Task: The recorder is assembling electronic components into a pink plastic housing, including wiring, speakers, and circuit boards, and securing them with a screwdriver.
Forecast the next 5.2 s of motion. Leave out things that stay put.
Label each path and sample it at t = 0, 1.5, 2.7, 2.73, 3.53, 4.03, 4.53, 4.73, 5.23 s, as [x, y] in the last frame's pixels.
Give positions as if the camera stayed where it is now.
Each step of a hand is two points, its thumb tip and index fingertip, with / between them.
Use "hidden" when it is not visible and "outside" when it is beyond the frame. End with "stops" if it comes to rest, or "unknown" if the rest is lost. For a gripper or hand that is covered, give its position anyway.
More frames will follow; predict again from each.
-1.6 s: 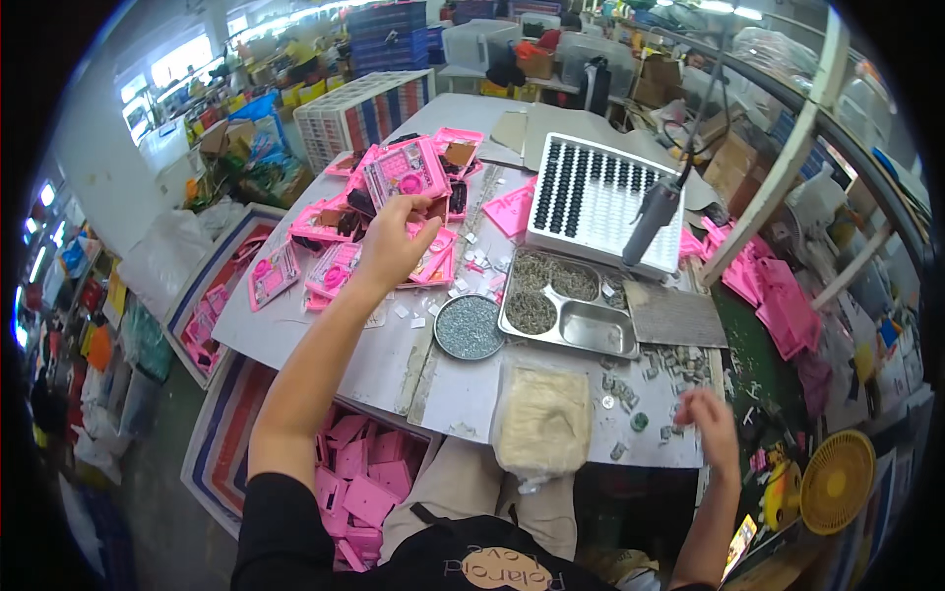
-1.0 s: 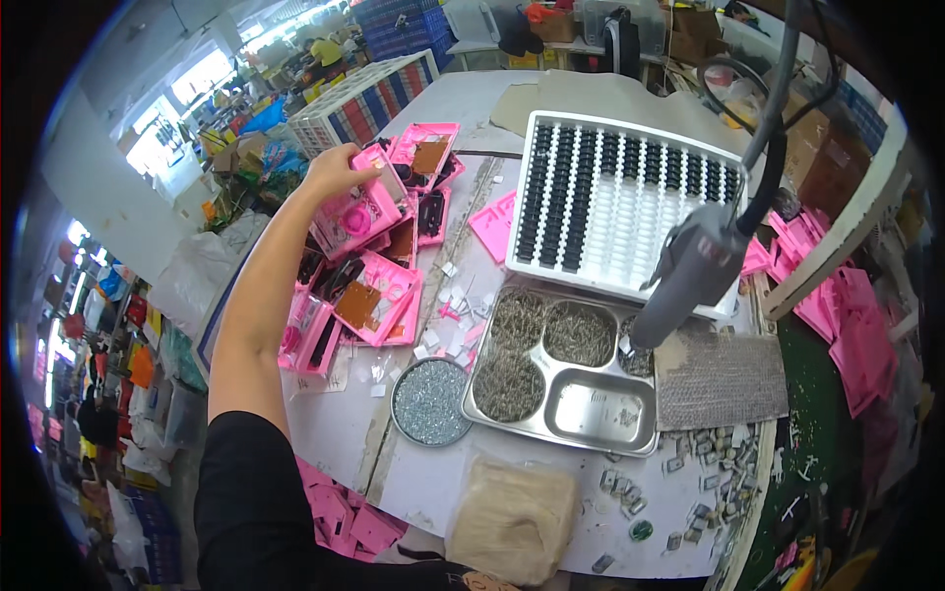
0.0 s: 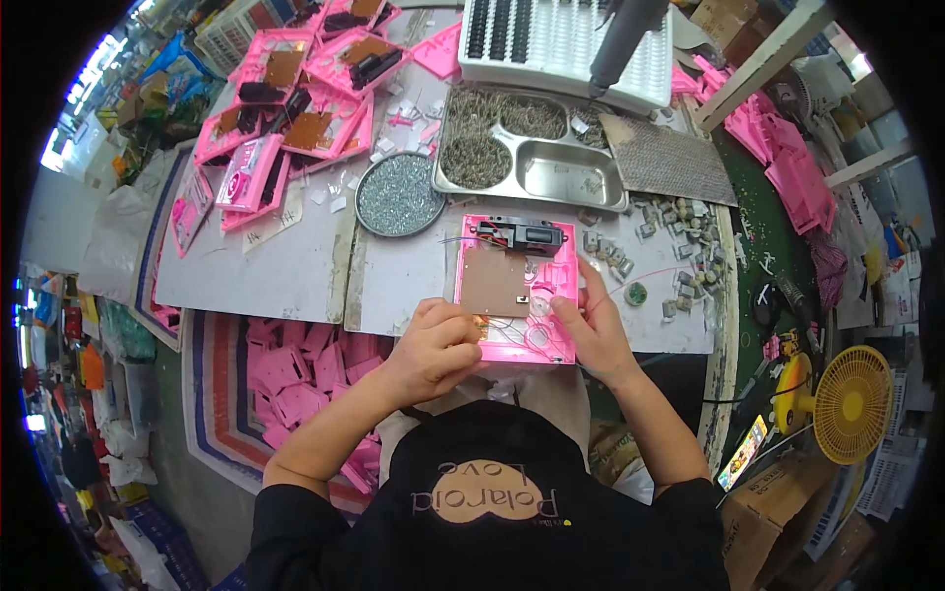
left hand: [483, 370]/[473, 360] [518, 375]/[536, 352] [491, 368]/[504, 352] [491, 368]/[504, 352] [486, 364]/[490, 353] [496, 390]/[506, 373] [458, 420]/[452, 414] [448, 431]/[451, 412] [463, 377]/[463, 363]
right hand: [554, 300]/[554, 264] [565, 450]/[527, 424] [545, 316]/[538, 296] [545, 315]/[539, 296] [541, 311]/[528, 291] [542, 354]/[527, 325] [478, 374]/[473, 345] [470, 375]/[474, 353] [657, 152]/[655, 148]

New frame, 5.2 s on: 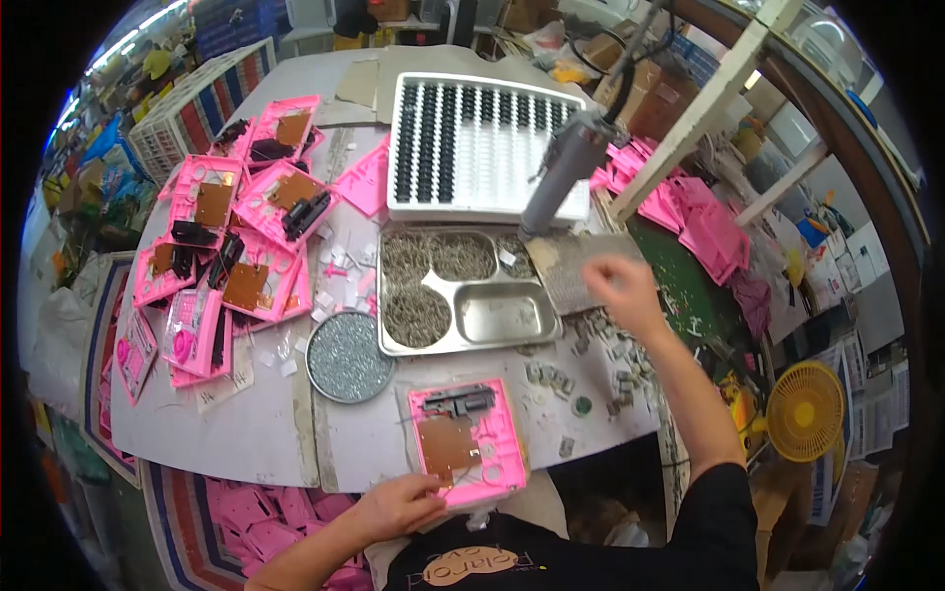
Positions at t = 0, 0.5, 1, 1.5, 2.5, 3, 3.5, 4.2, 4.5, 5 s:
small white plastic latch: hidden hidden hidden hidden hidden hidden hidden hidden [659, 320] [637, 340]
left hand: [441, 515]/[438, 504] [445, 513]/[443, 502] [441, 507]/[440, 495] [439, 505]/[440, 494] [433, 511]/[439, 492] [478, 321]/[474, 319] [470, 342]/[470, 331] [453, 447]/[456, 437] [476, 451]/[483, 442] [540, 439]/[546, 433]
right hand: [582, 277]/[579, 271] [503, 116]/[504, 112] [505, 458]/[500, 451] [510, 453]/[505, 441] [532, 446]/[527, 432] [589, 367]/[585, 353] [629, 380]/[629, 365] [644, 348]/[641, 339] [665, 326]/[666, 315] [628, 343]/[628, 334]

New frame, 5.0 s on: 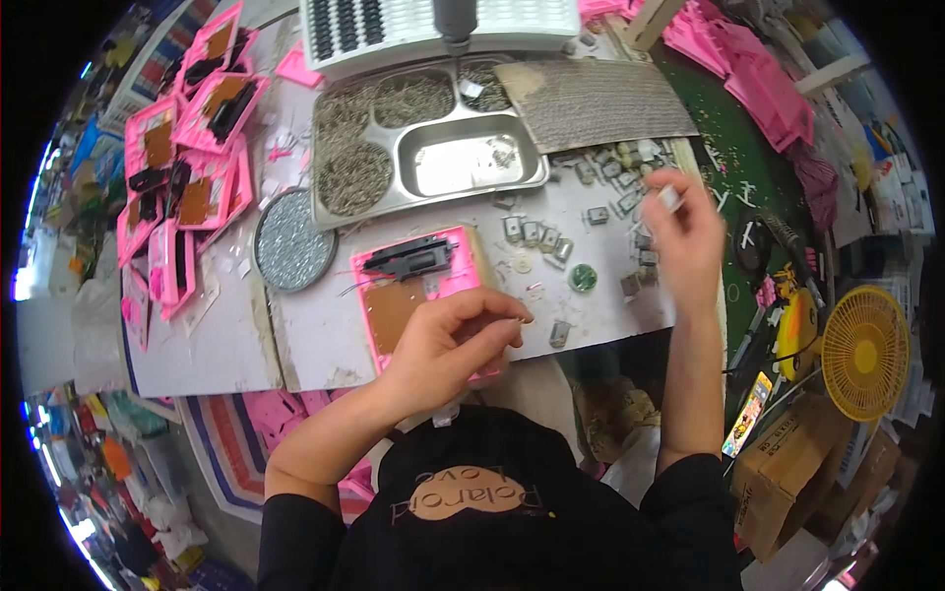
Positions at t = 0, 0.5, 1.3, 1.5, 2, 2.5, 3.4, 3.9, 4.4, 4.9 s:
small white plastic latch: [669, 197] [515, 336] [572, 332] [561, 313] [550, 298] [543, 310] [460, 321] [452, 323] [457, 322] [461, 321]
small silver motor: hidden hidden hidden hidden hidden hidden hidden hidden [593, 226] [582, 258]
left hand: [510, 328]/[523, 319] [496, 346]/[507, 344] [431, 157]/[430, 153] [436, 159]/[435, 152] [454, 340]/[459, 330] [465, 338]/[458, 334] [434, 311]/[428, 302] [439, 311]/[433, 302] [473, 308]/[469, 282] [574, 266]/[562, 270]
right hand: [656, 199]/[656, 186] [523, 345]/[513, 318] [574, 352]/[566, 319] [562, 339]/[556, 304] [560, 319]/[556, 287] [556, 326]/[549, 294] [498, 327]/[488, 313] [478, 330]/[472, 320] [597, 239]/[596, 213] [577, 286]/[582, 238]

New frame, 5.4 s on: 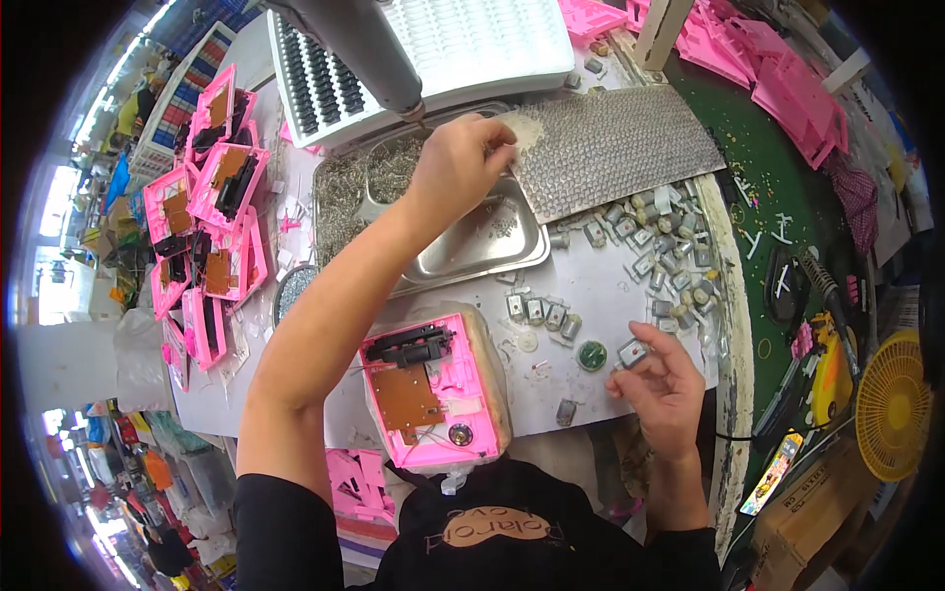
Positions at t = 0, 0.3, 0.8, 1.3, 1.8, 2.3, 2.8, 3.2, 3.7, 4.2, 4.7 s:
small silver motor: [632, 353] [624, 349] [650, 350] [602, 346] [546, 399] [494, 424] [490, 436] [477, 444] [477, 455] [505, 410] [480, 396]
left hand: [509, 150]/[505, 142] [518, 155]/[514, 149] [506, 128]/[497, 126] [499, 408]/[505, 397] [486, 450]/[489, 435] [486, 443]/[471, 414] [474, 444]/[460, 438] [464, 451]/[451, 446] [465, 455]/[454, 447] [447, 422]/[425, 405] [394, 386]/[382, 377]
right hand: [616, 378]/[629, 325] [610, 376]/[620, 321] [639, 372]/[650, 322] [614, 360]/[601, 332] [551, 412]/[543, 364] [501, 441]/[485, 397] [488, 451]/[481, 400] [484, 450]/[464, 438] [491, 462]/[469, 446] [526, 419]/[500, 401] [505, 402]/[481, 384]

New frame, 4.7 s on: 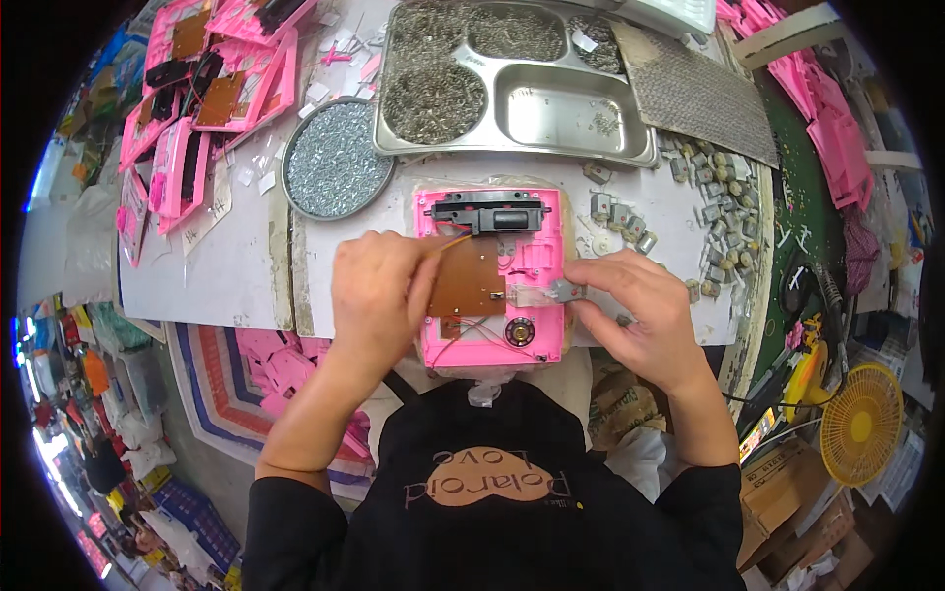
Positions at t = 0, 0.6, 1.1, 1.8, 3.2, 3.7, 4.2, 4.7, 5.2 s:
small silver motor: [565, 290] [542, 258] stops
black soldering iron: hidden hidden hidden hidden [846, 312] [827, 361] [682, 313] [673, 294] [673, 292]
left hand: [435, 265]/[428, 249] [455, 280]/[453, 274] [456, 286]/[448, 281] [442, 280]/[430, 276] [474, 258]/[476, 253] [513, 270]/[514, 259] [525, 266]/[526, 257] [525, 263]/[524, 257] unknown
right hand: [583, 303]/[576, 275] [566, 269]/[557, 246] [548, 269]/[542, 242] [499, 266]/[482, 242] [785, 309]/[791, 307] [824, 409]/[826, 379] [620, 345]/[644, 323] [611, 337]/[634, 316] [609, 332]/[631, 312]

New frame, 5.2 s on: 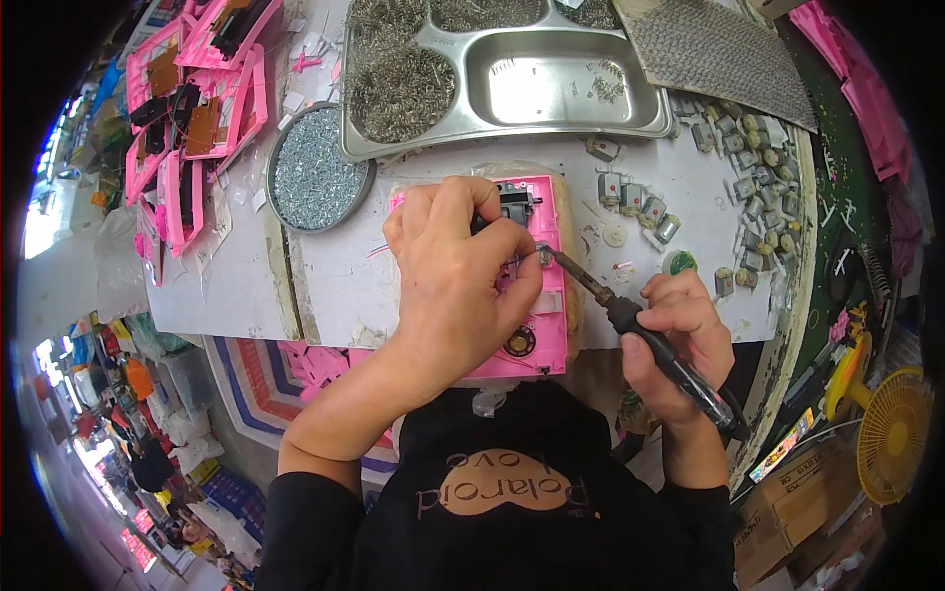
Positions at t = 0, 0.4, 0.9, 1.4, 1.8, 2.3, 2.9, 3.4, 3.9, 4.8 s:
black soldering iron: [653, 343] [672, 345] [673, 350] [657, 357] [655, 357] [650, 358] [656, 357] [670, 353] [662, 346] [657, 345]
right hand: [619, 340]/[644, 317] [640, 339]/[666, 318] [643, 347]/[670, 326] [625, 352]/[651, 332] [624, 352]/[648, 330] [617, 352]/[643, 334] [626, 352]/[653, 332] [638, 348]/[668, 326] [628, 342]/[659, 321] [629, 338]/[656, 318]

